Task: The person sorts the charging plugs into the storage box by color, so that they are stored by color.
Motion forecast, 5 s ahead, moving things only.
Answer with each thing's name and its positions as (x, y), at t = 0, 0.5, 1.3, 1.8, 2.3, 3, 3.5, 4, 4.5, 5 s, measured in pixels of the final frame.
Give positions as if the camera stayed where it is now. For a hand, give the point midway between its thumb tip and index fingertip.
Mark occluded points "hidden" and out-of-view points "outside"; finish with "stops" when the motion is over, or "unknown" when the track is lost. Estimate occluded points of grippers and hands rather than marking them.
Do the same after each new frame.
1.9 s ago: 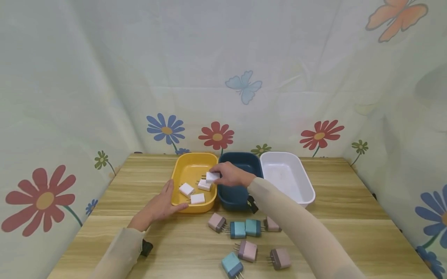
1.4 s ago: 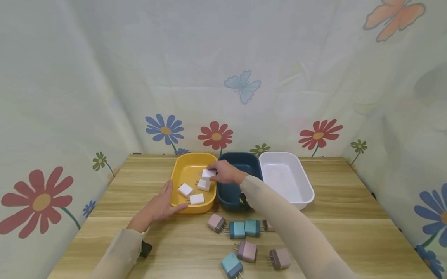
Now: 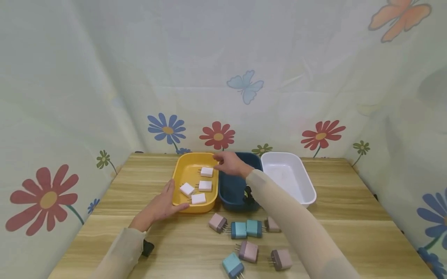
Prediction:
pink charging plug: (218, 222) (218, 222) (218, 222) (218, 222) (218, 222) (218, 222) (219, 222) (219, 223) (218, 223) (224, 207)
left hand: (178, 189) (178, 189) (182, 189) (204, 197) (218, 218) (216, 217) (216, 217) (217, 223) (216, 222) (223, 207)
right hand: (209, 162) (215, 164) (228, 173) (244, 178) (252, 184) stops

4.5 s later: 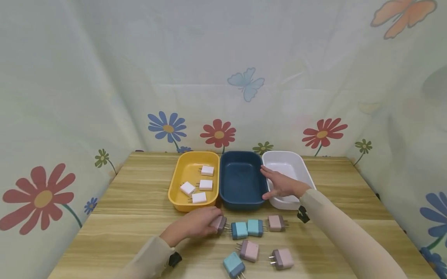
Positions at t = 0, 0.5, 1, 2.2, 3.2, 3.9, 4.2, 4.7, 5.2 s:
pink charging plug: (219, 222) (225, 206) (233, 195) (234, 182) (232, 170) (231, 168) (231, 168) (233, 178) (233, 178)
left hand: (217, 221) (224, 206) (233, 194) (233, 183) (231, 171) (229, 169) (229, 168) (227, 167) (237, 183)

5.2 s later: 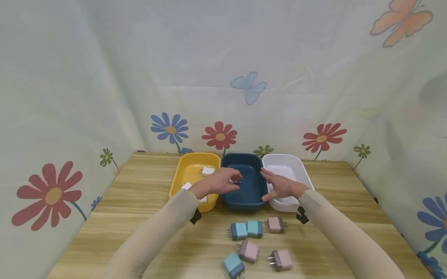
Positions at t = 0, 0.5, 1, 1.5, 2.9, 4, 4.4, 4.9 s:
pink charging plug: (249, 250) (249, 250) (249, 250) (250, 252) (253, 246) (245, 212) (242, 199) (238, 190)
left hand: (237, 183) (248, 212) (250, 238) (250, 244) (252, 244) (246, 211) (242, 198) (239, 189)

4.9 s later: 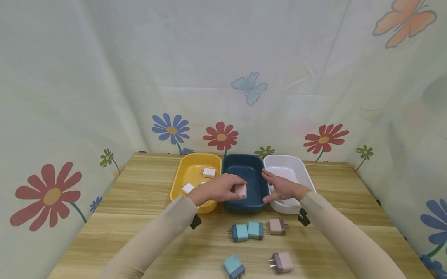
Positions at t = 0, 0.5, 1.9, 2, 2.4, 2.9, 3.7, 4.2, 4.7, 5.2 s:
left hand: (241, 190) (237, 189) (236, 184) (236, 184) (235, 184) (235, 183) (238, 182) (244, 194) (250, 207) (264, 228)

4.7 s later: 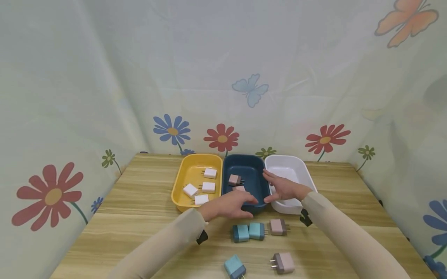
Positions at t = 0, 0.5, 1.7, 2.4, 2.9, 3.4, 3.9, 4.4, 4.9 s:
pink charging plug: (284, 263) (284, 263) (284, 263) (283, 263) (284, 262) (280, 259) (273, 246) (261, 234) (251, 222)
left hand: (251, 208) (265, 229) (280, 250) (278, 256) (277, 257) (273, 255) (267, 244) (256, 233) (246, 222)

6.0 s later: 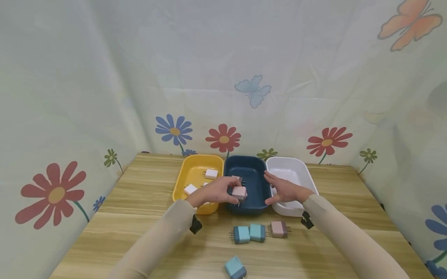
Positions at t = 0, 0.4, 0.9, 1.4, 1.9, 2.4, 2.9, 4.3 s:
pink charging plug: (240, 192) (244, 189) (249, 188) (252, 185) (252, 184) (252, 182) (254, 181) (254, 186)
left hand: (236, 194) (242, 190) (246, 189) (249, 186) (249, 184) (249, 182) (250, 181) (248, 188)

